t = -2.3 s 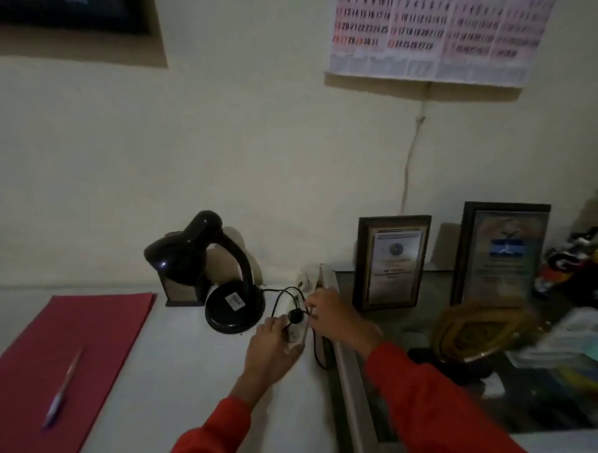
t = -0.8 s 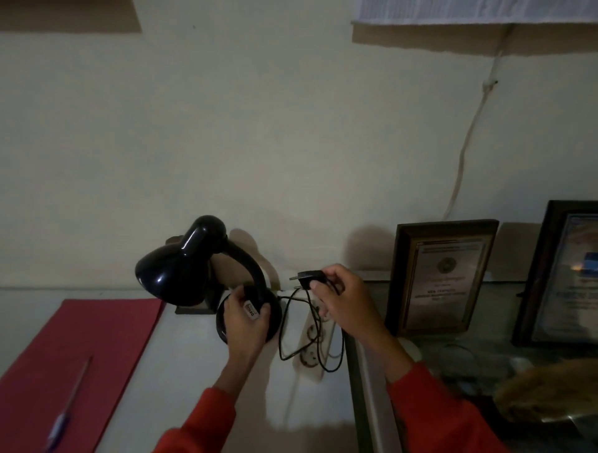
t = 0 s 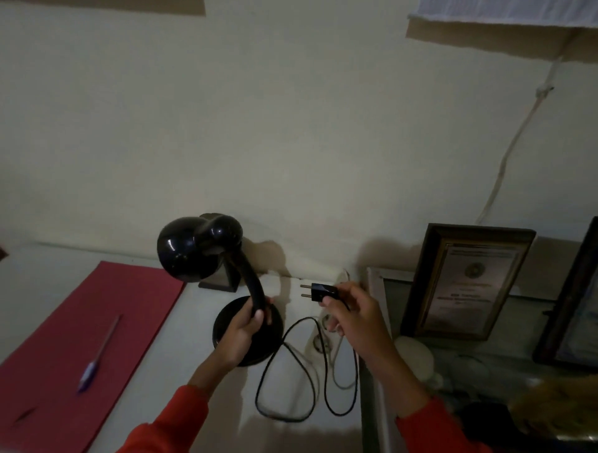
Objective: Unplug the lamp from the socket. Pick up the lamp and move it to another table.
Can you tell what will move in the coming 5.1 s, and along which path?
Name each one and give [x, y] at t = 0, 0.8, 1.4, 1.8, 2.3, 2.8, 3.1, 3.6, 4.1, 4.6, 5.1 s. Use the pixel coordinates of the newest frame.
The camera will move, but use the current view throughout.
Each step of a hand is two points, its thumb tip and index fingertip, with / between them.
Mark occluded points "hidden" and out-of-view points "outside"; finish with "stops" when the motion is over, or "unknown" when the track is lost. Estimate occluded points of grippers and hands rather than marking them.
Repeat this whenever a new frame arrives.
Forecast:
black gooseneck desk lamp: [235, 278] [165, 332] [163, 337] [155, 322] [114, 345] [159, 442] outside hidden hidden hidden hidden
black two-pin lamp plug with cord: [323, 292] [268, 345] [277, 377] [264, 367] [303, 356] outside hidden hidden hidden hidden hidden
left hand: [267, 308]/[274, 309] [179, 365]/[184, 363] [155, 357]/[181, 389] [144, 332]/[159, 383] [108, 331]/[134, 390] [150, 414]/outside outside unknown
right hand: [324, 299]/[325, 295] [270, 355]/[266, 352] [277, 389]/[275, 379] [267, 379]/[259, 372] [306, 366]/[300, 359] outside unknown

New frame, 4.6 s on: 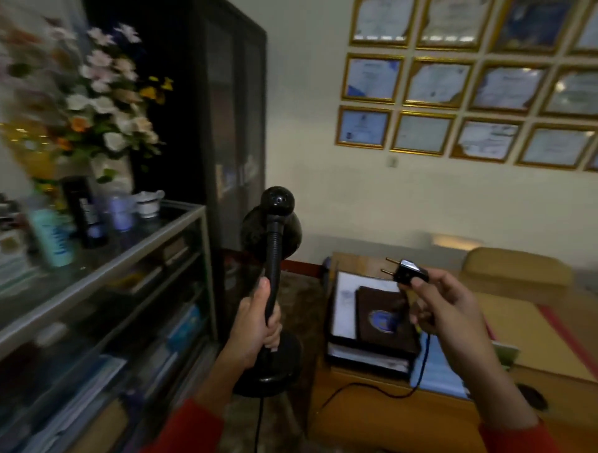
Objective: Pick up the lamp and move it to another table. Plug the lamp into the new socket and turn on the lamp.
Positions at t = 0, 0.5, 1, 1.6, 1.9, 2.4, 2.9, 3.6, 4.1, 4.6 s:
black gooseneck desk lamp: [273, 283] [465, 284] [594, 275] outside outside outside outside outside outside outside
black two-pin lamp plug with cord: [409, 273] outside outside outside outside outside outside outside outside outside
left hand: [268, 279]/[271, 326] [466, 278]/[463, 318] [594, 272]/[582, 305] outside outside outside outside outside outside outside
right hand: [412, 280]/[407, 278] outside outside outside outside outside outside outside outside outside

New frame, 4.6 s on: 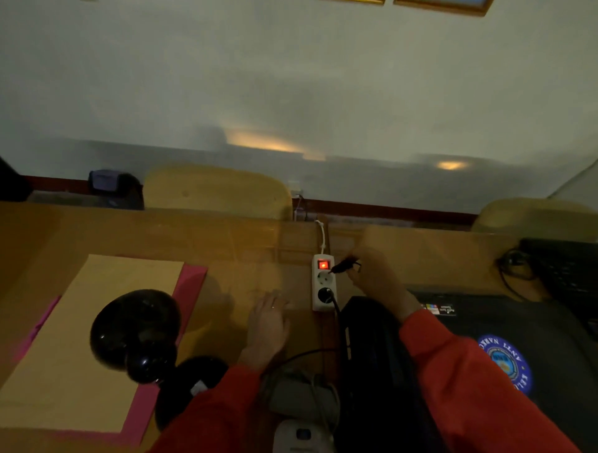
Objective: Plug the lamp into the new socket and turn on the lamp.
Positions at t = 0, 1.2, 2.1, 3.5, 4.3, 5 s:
black gooseneck desk lamp: [157, 366] [157, 366] [176, 366] outside outside [203, 437]
black two-pin lamp plug with cord: [344, 265] [324, 276] stops
left hand: [287, 315]/[288, 293] [289, 320]/[285, 298] outside outside outside outside/[195, 447]
right hand: [350, 266]/[343, 264] [330, 272]/[330, 271] [205, 434]/[218, 376] outside/[168, 433] outside outside

